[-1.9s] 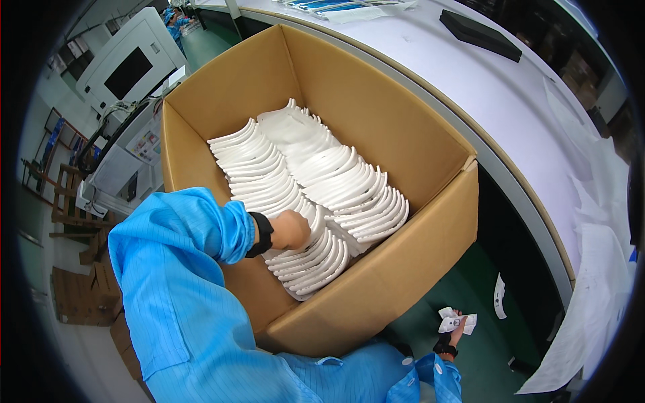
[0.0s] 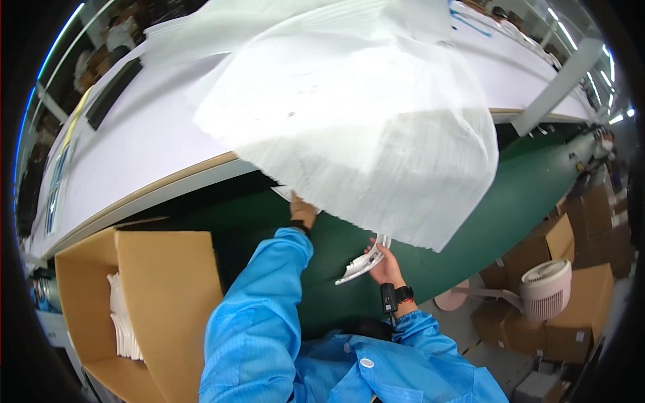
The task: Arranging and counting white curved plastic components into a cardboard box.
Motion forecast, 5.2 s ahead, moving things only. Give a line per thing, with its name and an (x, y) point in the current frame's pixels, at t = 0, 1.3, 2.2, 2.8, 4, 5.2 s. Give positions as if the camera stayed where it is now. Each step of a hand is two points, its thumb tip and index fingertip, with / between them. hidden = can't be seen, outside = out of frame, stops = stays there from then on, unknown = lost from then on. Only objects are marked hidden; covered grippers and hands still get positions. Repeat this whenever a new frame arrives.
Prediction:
stack of white curved plastic parts: (365, 262) (332, 257) (330, 263) (338, 273) stops
left hand: (322, 200)/(317, 187) (341, 277)/(330, 248) (137, 400)/(112, 363) (168, 271)/(152, 258) (159, 269)/(156, 268) (210, 284)/(190, 264)
right hand: (379, 244)/(371, 240) (332, 247)/(322, 243) (326, 247)/(325, 247) (330, 256)/(331, 252) (336, 255)/(334, 254) (336, 257)/(334, 256)

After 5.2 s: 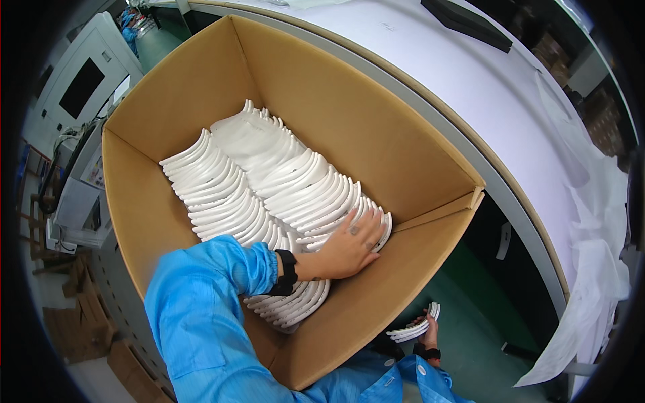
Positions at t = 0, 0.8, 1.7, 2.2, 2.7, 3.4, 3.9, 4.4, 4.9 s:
stack of white curved plastic parts: (415, 327) (414, 328) (435, 296) (424, 308) (432, 379) (441, 348) (445, 344) (437, 347) (438, 345)
white curved plastic part: (504, 242) (504, 242) (504, 242) hidden hidden (468, 345) (467, 339) (443, 367) hidden
left hand: (377, 257)/(384, 226) (364, 259)/(380, 235) (412, 221)/(423, 219) (455, 289)/(454, 275) (524, 326)/(525, 325) (438, 340)/(446, 335) (434, 342)/(433, 337) (438, 337)/(437, 342) (449, 332)/(451, 320)
right hand: (429, 314)/(425, 310) (429, 313)/(424, 309) (452, 283)/(450, 280) (443, 299)/(440, 297) (447, 380)/(446, 374) (462, 339)/(457, 325) (456, 334)/(454, 319) (451, 332)/(440, 323) (456, 335)/(449, 325)

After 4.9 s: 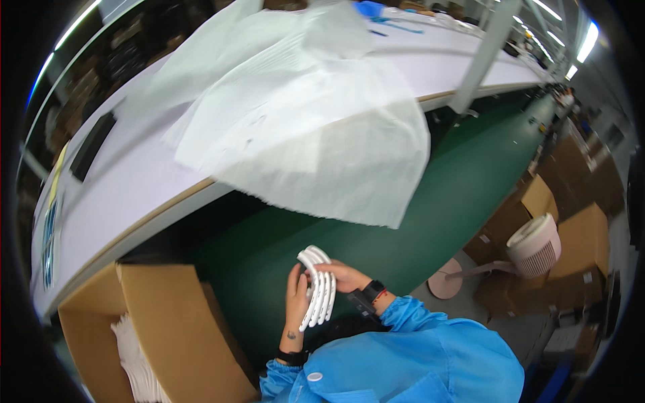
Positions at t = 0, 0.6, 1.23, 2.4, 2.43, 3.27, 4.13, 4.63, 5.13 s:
stack of white curved plastic parts: (321, 286) (281, 290) (93, 324) (119, 356) (120, 356) (120, 343) (119, 340) (119, 339) (116, 345)
left hand: (303, 275)/(300, 264) (281, 334)/(256, 310) (98, 322)/(82, 298) (129, 352)/(113, 344) (129, 352)/(113, 342) (128, 333)/(110, 326) (118, 326)/(109, 331) (122, 332)/(113, 335) (105, 333)/(97, 332)
right hand: (317, 265)/(307, 267) (261, 321)/(246, 282) (74, 296)/(73, 298) (157, 358)/(155, 357) (156, 350)/(153, 349) (182, 299)/(167, 291) (357, 184)/(363, 177) (291, 202)/(295, 188) (338, 193)/(344, 186)

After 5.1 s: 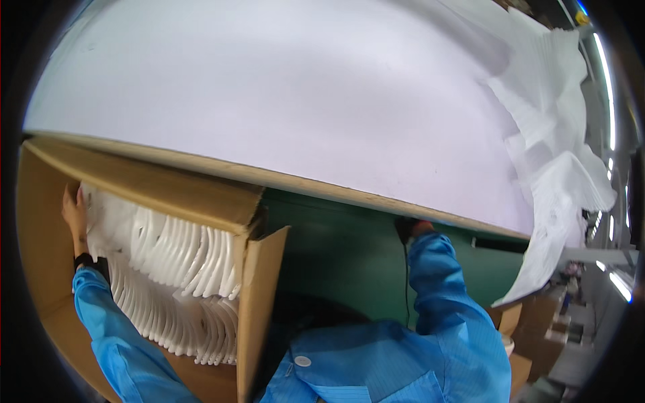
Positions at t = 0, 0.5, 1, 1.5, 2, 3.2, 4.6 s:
second stack of white curved plastic parts: hidden (441, 195) (422, 237) (389, 365) (319, 317) (298, 296) (342, 306)
white foam wrapping sheet: (554, 181) (554, 181) (554, 181) (554, 181) (554, 181) (564, 206) (550, 162)
white curved plastic part: hidden hidden hidden hidden hidden (529, 274) (463, 213)
left hand: (80, 184)/(70, 178) (53, 170)/(54, 163) (166, 402)/(161, 397) (397, 391)/(395, 352) (328, 328)/(322, 308) (316, 305)/(313, 260) (337, 332)/(350, 287)
right hand: (422, 198)/(430, 197) (432, 202)/(434, 199) (446, 245)/(447, 238) (429, 342)/(422, 332) (472, 236)/(463, 224) (565, 215)/(559, 185) (464, 233)/(453, 237)

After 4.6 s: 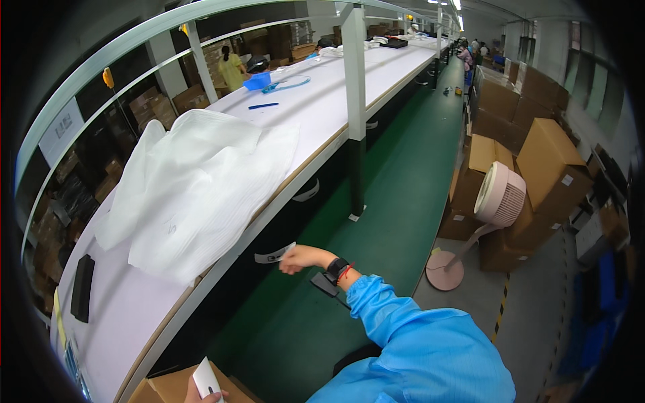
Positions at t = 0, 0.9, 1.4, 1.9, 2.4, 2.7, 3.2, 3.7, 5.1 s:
second stack of white curved plastic parts: (208, 382) (208, 386) (205, 372) (209, 366) (211, 366) (211, 365) (225, 379) (220, 379) (216, 371)
white curved plastic part: (274, 255) (279, 266) (283, 282) (271, 287) (263, 295) (265, 351) (248, 386) hidden hidden
left hand: (219, 394)/(210, 373) (220, 389)/(199, 369) (220, 382)/(219, 381) (228, 380)/(225, 378) (228, 380)/(226, 380) (229, 382)/(224, 379) (244, 397)/(243, 382) (246, 401)/(242, 388) (207, 369)/(219, 363)
right hand: (284, 263)/(289, 271) (280, 286)/(277, 270) (293, 279)/(295, 279) (285, 289)/(273, 272) (280, 301)/(279, 298) (266, 337)/(263, 337) (231, 360)/(229, 359) (208, 355)/(193, 348) (205, 336)/(195, 336)

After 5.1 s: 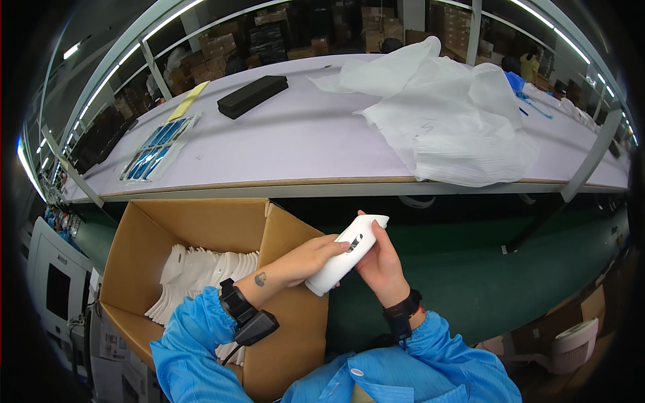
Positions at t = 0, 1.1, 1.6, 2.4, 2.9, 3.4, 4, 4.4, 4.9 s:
second stack of white curved plastic parts: (347, 253) (351, 274) (376, 271) (372, 266) (379, 266) (382, 274) (392, 270) (393, 256) (165, 231)
left hand: (346, 245)/(352, 249) (333, 299)/(367, 257) (356, 289)/(374, 252) (358, 277)/(380, 253) (355, 274)/(384, 247) (355, 280)/(386, 259) (369, 283)/(388, 256) (379, 271)/(393, 236) (161, 243)/(158, 216)
right hand: (378, 222)/(360, 213) (366, 293)/(350, 280) (384, 215)/(381, 217) (381, 255)/(371, 257) (394, 243)/(383, 250) (399, 248)/(380, 256) (418, 238)/(384, 263) (442, 244)/(410, 247) (432, 268)/(416, 272)

